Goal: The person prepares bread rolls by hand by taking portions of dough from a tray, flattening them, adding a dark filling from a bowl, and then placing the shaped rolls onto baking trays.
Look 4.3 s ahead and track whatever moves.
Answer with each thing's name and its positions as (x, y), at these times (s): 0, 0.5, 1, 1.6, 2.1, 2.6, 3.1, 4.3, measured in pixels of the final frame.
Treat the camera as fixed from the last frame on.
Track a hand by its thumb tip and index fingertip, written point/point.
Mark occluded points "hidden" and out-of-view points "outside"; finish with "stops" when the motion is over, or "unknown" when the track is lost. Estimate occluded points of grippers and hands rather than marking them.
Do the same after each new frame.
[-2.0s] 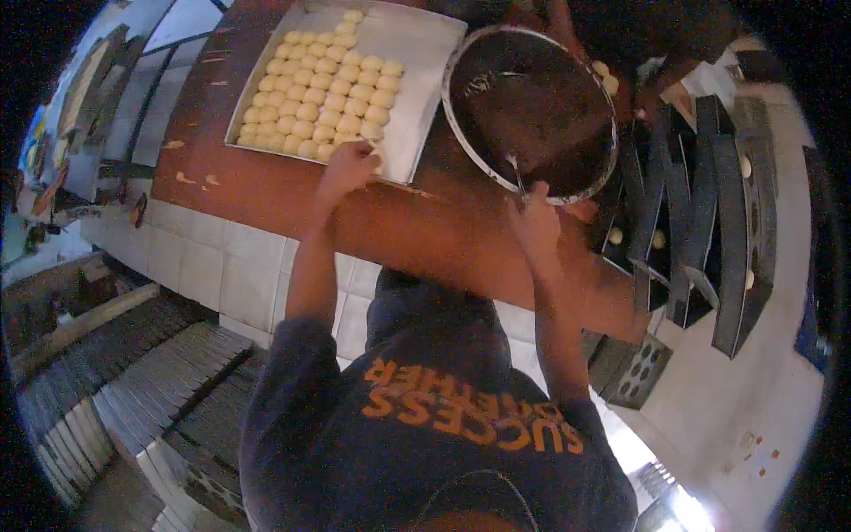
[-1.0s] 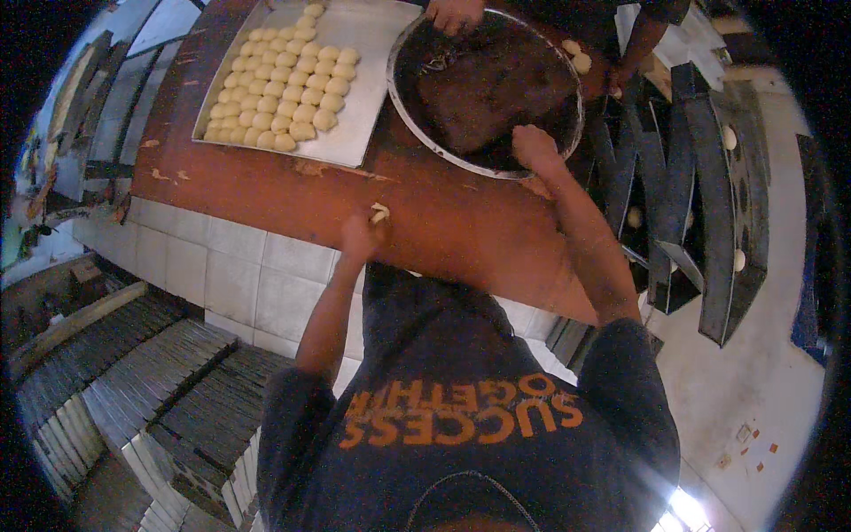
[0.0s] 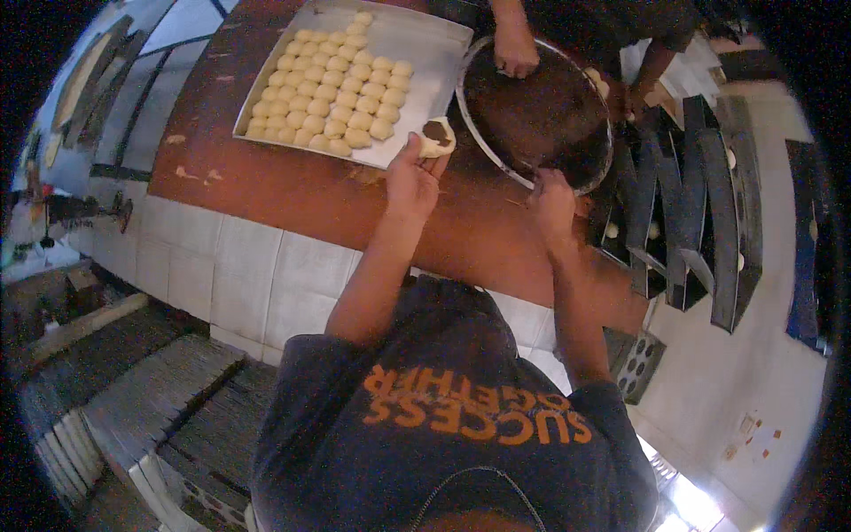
pale dough ball: (435, 137) (544, 235) (590, 322) (609, 325) (586, 311) (536, 285) (524, 254) (660, 333)
metal fork: (537, 174) (537, 193) stops
left hand: (415, 137)/(427, 131) (533, 242)/(547, 228) (599, 323)/(597, 303) (628, 340)/(622, 330) (597, 324)/(595, 315) (561, 302)/(561, 291) (532, 262)/(538, 258) (660, 343)/(658, 331)
right hand: (537, 186)/(535, 176) (568, 239)/(569, 225) (596, 340)/(604, 332) (611, 346)/(624, 342) (585, 335)/(597, 327) (557, 308)/(563, 300) (535, 288)/(546, 282) (656, 350)/(667, 348)

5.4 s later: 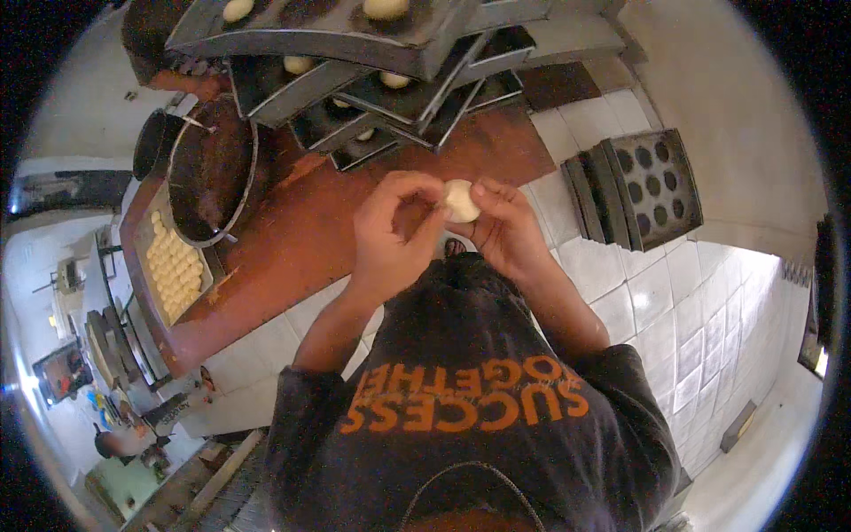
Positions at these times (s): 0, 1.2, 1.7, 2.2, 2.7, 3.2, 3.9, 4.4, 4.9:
pale dough ball: (460, 201) outside stops
pale dough ball: (190, 298) (190, 298) (203, 290) (163, 329) (234, 306) (234, 278) (178, 285) (172, 284) (211, 277)
metal fork: (223, 233) (223, 233) (225, 232) (226, 226) (226, 220) (227, 214) (221, 205) (225, 223) (225, 223)
left hand: (442, 213)/(432, 190) (213, 319)/(208, 316) (205, 278)/(201, 279) (154, 334)/(161, 319) (237, 308)/(234, 308) (231, 277)/(237, 274) (173, 295)/(178, 283) (168, 307)/(178, 274) (205, 269)/(210, 248)

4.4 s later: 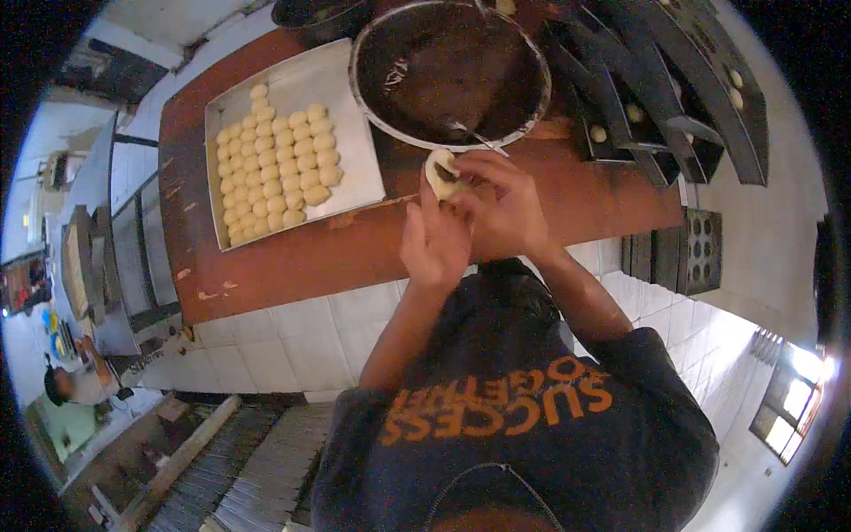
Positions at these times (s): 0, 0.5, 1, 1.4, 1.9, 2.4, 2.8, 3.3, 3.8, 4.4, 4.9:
pale dough ball: (443, 174) (572, 202) (655, 200) (650, 193) (608, 201) (580, 193) (570, 206) (609, 207) (673, 230) (681, 225) (671, 221)
left hand: (414, 206)/(441, 164) (570, 189)/(564, 167) (674, 199)/(664, 192) (685, 204)/(677, 196) (654, 214)/(645, 204) (624, 212)/(619, 200) (608, 219)/(607, 209) (654, 225)/(647, 215) (708, 250)/(722, 232) (728, 239)/(738, 236) (721, 221)/(701, 187)
right hand: (466, 186)/(460, 169) (595, 212)/(596, 194) (674, 224)/(682, 212) (675, 225)/(688, 209) (653, 224)/(660, 214) (624, 224)/(635, 209) (610, 228)/(620, 219) (656, 232)/(665, 227) (727, 237)/(727, 223) (737, 233)/(729, 222) (734, 228)/(722, 216)

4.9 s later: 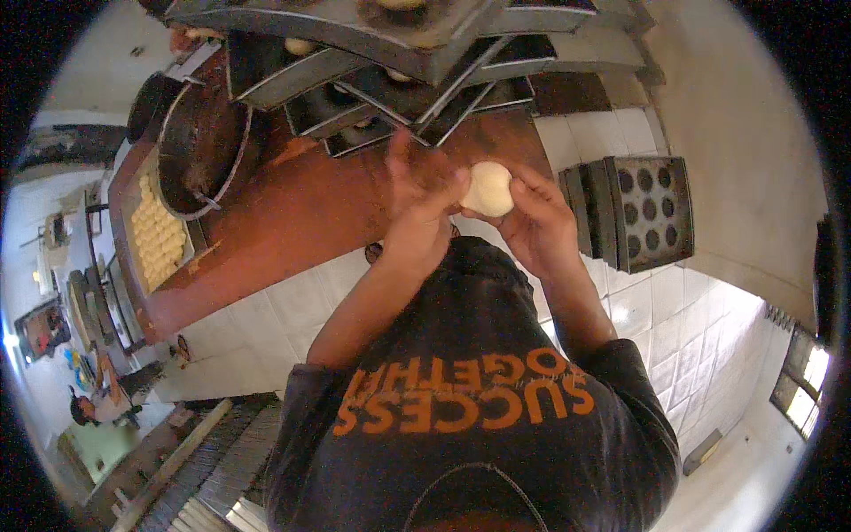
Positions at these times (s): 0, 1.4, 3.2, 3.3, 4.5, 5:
pale dough ball: (488, 189) outside stops
pale dough ball: (174, 255) (174, 255) (212, 269) (209, 258) (152, 245) (187, 232)
left hand: (462, 177)/(413, 135) (177, 266)/(177, 264) (211, 267)/(220, 259) (206, 262)/(216, 253) (155, 262)/(165, 232) (189, 219)/(193, 199)
right hand: (518, 178)/(484, 164) outside (210, 186)/(216, 187) (209, 193)/(212, 193) (169, 247)/(162, 238) (211, 234)/(198, 213)

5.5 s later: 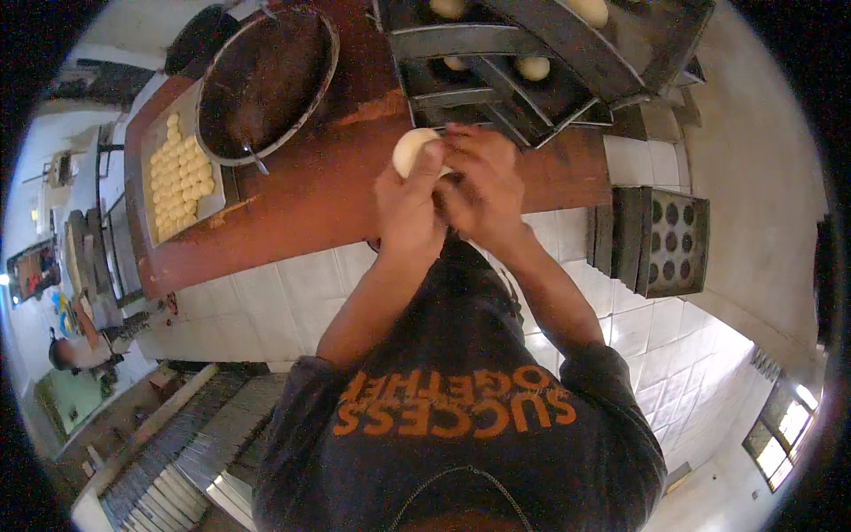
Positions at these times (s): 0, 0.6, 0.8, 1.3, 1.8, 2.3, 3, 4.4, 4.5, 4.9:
pale dough ball: (419, 153) (339, 180) (302, 203) (250, 228) (291, 220) (500, 193) (609, 215) (391, 278) (381, 297) (368, 346)
left hand: (435, 147)/(435, 139) (352, 191)/(365, 167) (305, 208)/(320, 183) (250, 230)/(266, 214) (289, 225)/(307, 211) (505, 199)/(508, 190) (611, 227)/(608, 219) (399, 281)/(403, 277) (384, 301)/(388, 297) (384, 338)/(384, 333)
right hand: (439, 178)/(442, 160) (371, 194)/(365, 185) (331, 213)/(318, 199) (276, 238)/(255, 227) (317, 239)/(303, 225) (516, 227)/(523, 210) (645, 253)/(650, 250) unknown

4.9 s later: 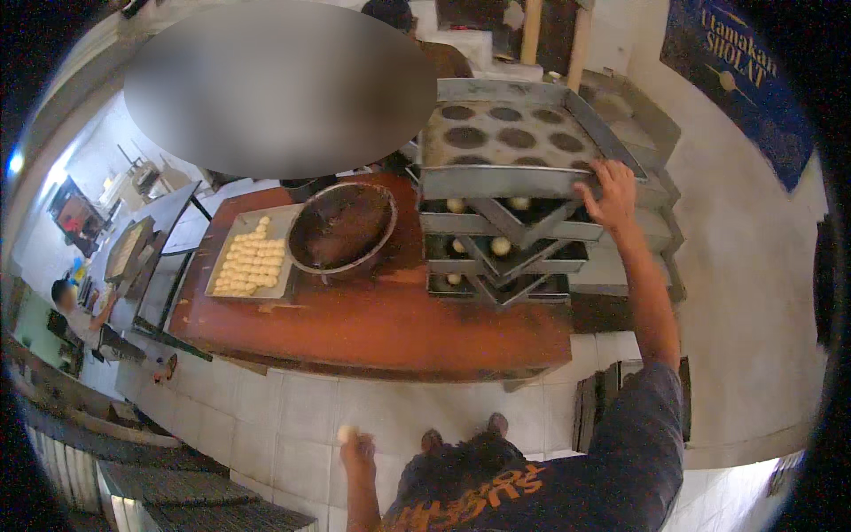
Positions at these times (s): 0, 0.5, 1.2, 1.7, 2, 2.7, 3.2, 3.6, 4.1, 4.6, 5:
pale dough ball: (347, 434) (577, 340) (557, 319) (575, 306) (595, 320) (626, 349) (573, 336) (488, 275) (466, 165) hidden hidden
pale dough ball: (266, 280) (266, 280) (266, 280) (266, 280) (266, 280) (266, 280) (266, 280) (266, 280) (266, 280) (274, 280) (276, 300)
nine-cup metal baking tray: (516, 137) (497, 156) stops
left hand: (363, 432)/(364, 429) (578, 343)/(584, 343) (564, 323)/(562, 318) (576, 313)/(576, 311) (597, 330)/(598, 313) (616, 357)/(628, 343) (574, 341)/(571, 316) (396, 328)/(389, 308) (319, 316)/(318, 309) (279, 283)/(271, 283) (269, 300)/(278, 298)
right hand: (585, 183)/(598, 169) (580, 359)/(591, 343) (568, 330)/(574, 320) (583, 322)/(589, 312) (628, 324)/(632, 318) (639, 343)/(623, 339) (584, 331)/(565, 331) (485, 273)/(479, 248) (487, 157)/(484, 149) (393, 239)/(398, 227) (329, 279)/(335, 267)

